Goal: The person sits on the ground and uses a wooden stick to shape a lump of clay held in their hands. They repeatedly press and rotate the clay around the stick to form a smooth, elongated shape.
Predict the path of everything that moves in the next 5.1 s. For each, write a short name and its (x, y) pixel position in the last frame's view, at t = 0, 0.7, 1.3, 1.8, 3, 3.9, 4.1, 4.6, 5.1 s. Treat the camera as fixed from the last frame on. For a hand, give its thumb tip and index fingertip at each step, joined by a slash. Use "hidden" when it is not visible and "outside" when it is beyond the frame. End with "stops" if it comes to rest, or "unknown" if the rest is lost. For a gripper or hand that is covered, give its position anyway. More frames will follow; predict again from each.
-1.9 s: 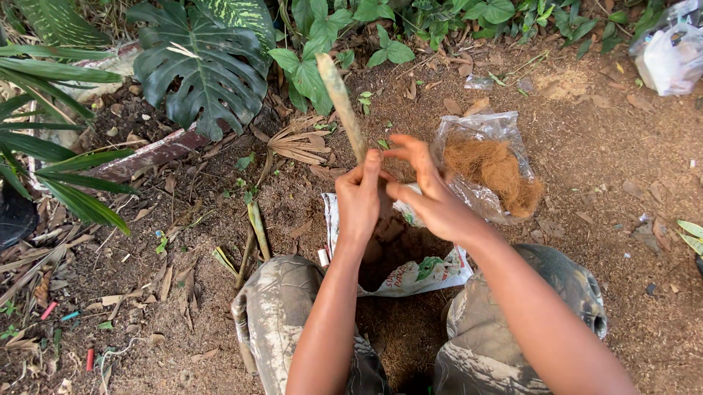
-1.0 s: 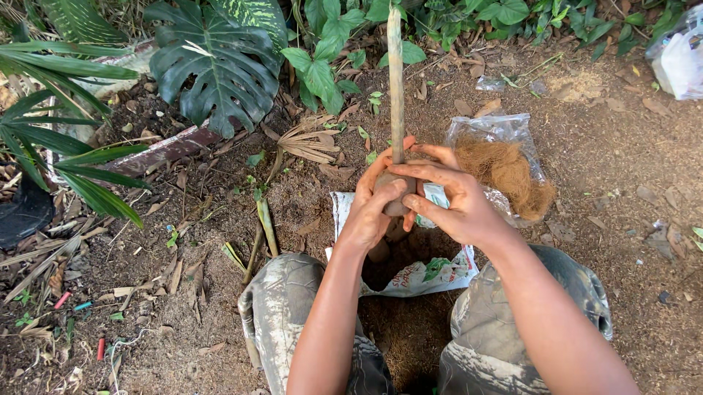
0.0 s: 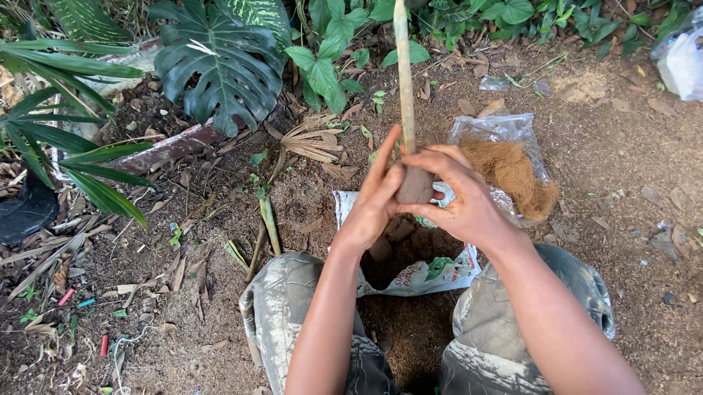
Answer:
stick-like plant stem with clay ball: (409, 129) (416, 131) (405, 134) (393, 134) (397, 131) stops
left hand: (395, 174)/(393, 136) (369, 161)/(379, 131) (372, 150)/(414, 149) (362, 150)/(407, 146) (401, 166)/(407, 139) (412, 179)/(413, 159) (401, 167)/(416, 158) (387, 163)/(411, 166) (395, 172)/(417, 157)
right hand: (405, 213)/(410, 156) (401, 210)/(399, 159) (392, 221)/(398, 171) (393, 223)/(398, 173) (397, 211)/(404, 164) (404, 217)/(406, 159) (404, 213)/(406, 161) (399, 222)/(404, 165) (405, 215)/(406, 162)

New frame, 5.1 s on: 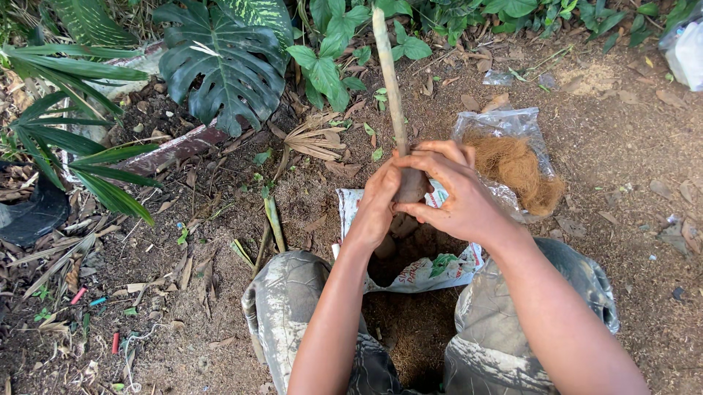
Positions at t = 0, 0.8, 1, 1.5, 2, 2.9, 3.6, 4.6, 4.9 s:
stick-like plant stem with clay ball: (399, 128) (396, 132) (378, 137) (388, 141) (394, 140) (402, 134) (401, 122) stops
left hand: (392, 170)/(416, 155) (388, 158)/(402, 142) (387, 153)/(400, 135) (413, 170)/(419, 183) (398, 166)/(383, 147) (395, 157)/(408, 185) (400, 161)/(420, 154) (383, 151)/(418, 158) (370, 150)/(407, 150)
right hand: (404, 213)/(404, 160) (403, 212)/(407, 162) (406, 200)/(422, 157) (430, 145)/(405, 146) (431, 160)/(380, 162) (407, 157)/(406, 138) (398, 211)/(400, 150) (398, 213)/(403, 162) (399, 211)/(402, 160)

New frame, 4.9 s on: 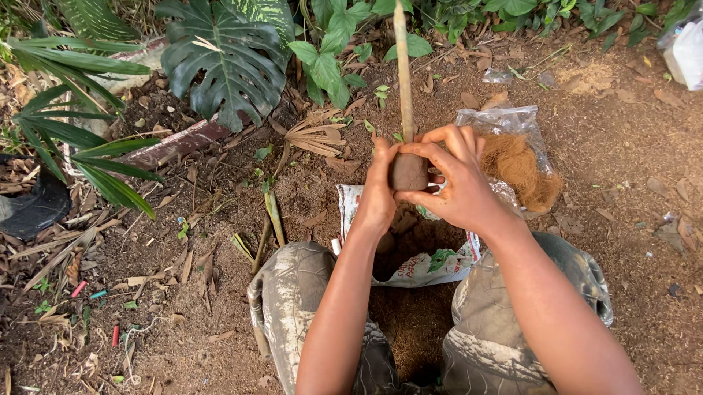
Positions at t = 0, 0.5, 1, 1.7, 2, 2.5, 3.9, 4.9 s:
stick-like plant stem with clay ball: (408, 118) (394, 114) (392, 116) (393, 121) (384, 126) (402, 135) (389, 120) (405, 121)
left hand: (375, 142)/(412, 143) (390, 140)/(413, 155) (387, 144)/(409, 152) (375, 143)/(410, 139) (398, 150)/(415, 160) (418, 157)/(396, 138) (375, 155)/(369, 124) (367, 145)/(386, 126)
right hand: (403, 203)/(407, 152) (404, 202)/(408, 148) (406, 195)/(408, 156) (403, 207)/(399, 155) (434, 162)/(430, 129) (448, 148)/(398, 157) (398, 207)/(391, 151) (397, 209)/(392, 161)

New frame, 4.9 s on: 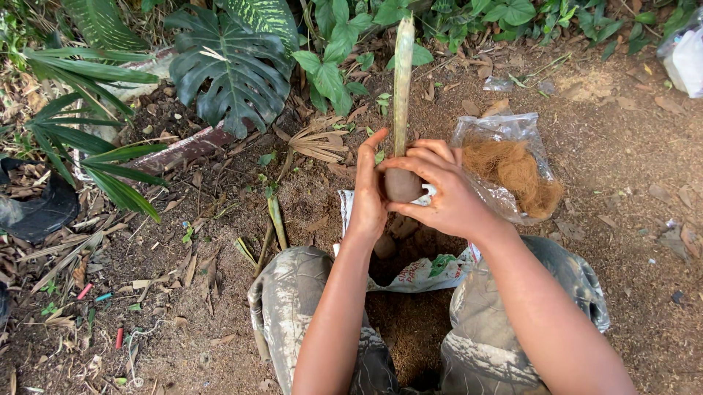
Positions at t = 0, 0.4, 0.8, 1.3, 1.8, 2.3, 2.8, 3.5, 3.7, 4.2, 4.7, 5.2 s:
stick-like plant stem with clay ball: (401, 126) (392, 124) (388, 129) (402, 120) (398, 123) (411, 123) (410, 120) (414, 121) (410, 121) (422, 122) (427, 120) (406, 126)
left hand: (364, 149)/(384, 131) (358, 147)/(385, 128) (374, 149)/(389, 134) (384, 149)/(401, 133) (380, 150)/(406, 139) (428, 177)/(416, 147) (406, 160)/(405, 137) (395, 157)/(420, 151) (390, 158)/(424, 158) (409, 160)/(422, 152) (398, 160)/(418, 147) (396, 155)/(416, 146)
right hand: (394, 212)/(388, 165) (394, 211)/(389, 159) (397, 212)/(394, 162) (402, 205)/(400, 157) (404, 203)/(404, 158) (412, 203)/(408, 158) (406, 203)/(407, 156) (403, 207)/(403, 153) (401, 207)/(401, 154) (407, 208)/(410, 154) (411, 206)/(408, 153) (399, 214)/(413, 136)

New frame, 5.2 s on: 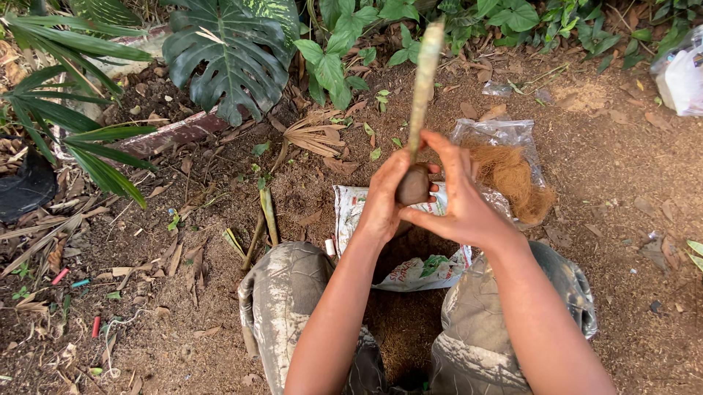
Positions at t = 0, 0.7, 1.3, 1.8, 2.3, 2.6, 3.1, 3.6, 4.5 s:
stick-like plant stem with clay ball: (416, 126) (420, 129) (438, 131) (405, 136) (414, 138) (402, 141) (422, 138) (422, 146) (403, 137)
left hand: (404, 156)/(423, 148) (424, 165)/(433, 158) (419, 152)/(405, 133) (393, 150)/(423, 170) (395, 144)/(429, 145) (391, 144)/(421, 180) (416, 159)/(428, 167) (407, 154)/(424, 146) (377, 139)/(413, 150)
right hand: (404, 216)/(424, 138) (433, 130)/(418, 136) (445, 139)/(427, 139) (426, 159)/(435, 128) (412, 217)/(406, 166) (412, 212)/(411, 163) (439, 158)/(418, 148) (436, 159)/(412, 183) (398, 218)/(397, 167)

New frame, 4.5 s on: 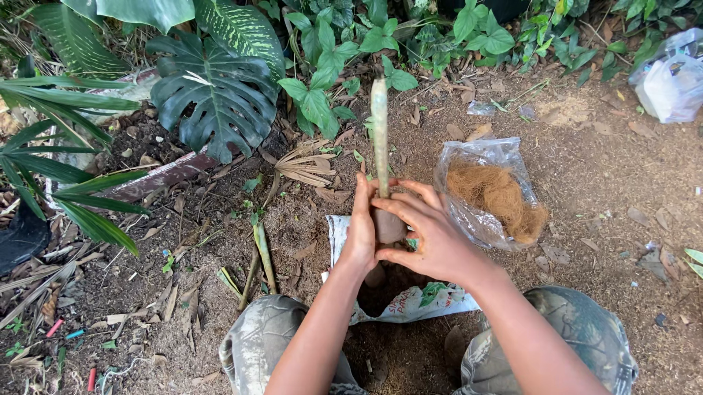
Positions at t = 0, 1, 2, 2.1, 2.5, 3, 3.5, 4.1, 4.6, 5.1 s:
stick-like plant stem with clay ball: (382, 173) (386, 166) (373, 161) (372, 161) (371, 155) (369, 152) (387, 147) (375, 149) (367, 146) (372, 143)
left hand: (357, 176)/(396, 183) (364, 176)/(405, 178) (342, 171)/(398, 171) (338, 163)/(399, 155) (349, 165)/(389, 167) (357, 161)/(387, 180) (374, 162)/(392, 178) (362, 162)/(386, 172) (363, 165)/(383, 170) (375, 167)/(384, 170)
right hand: (383, 257)/(378, 205) (391, 244)/(386, 199) (384, 243)/(377, 194) (384, 239)/(378, 193) (380, 238)/(376, 186) (379, 238)/(373, 191) (385, 227)/(391, 177) (383, 226)/(388, 173) (378, 223)/(383, 163) (384, 220)/(380, 164)

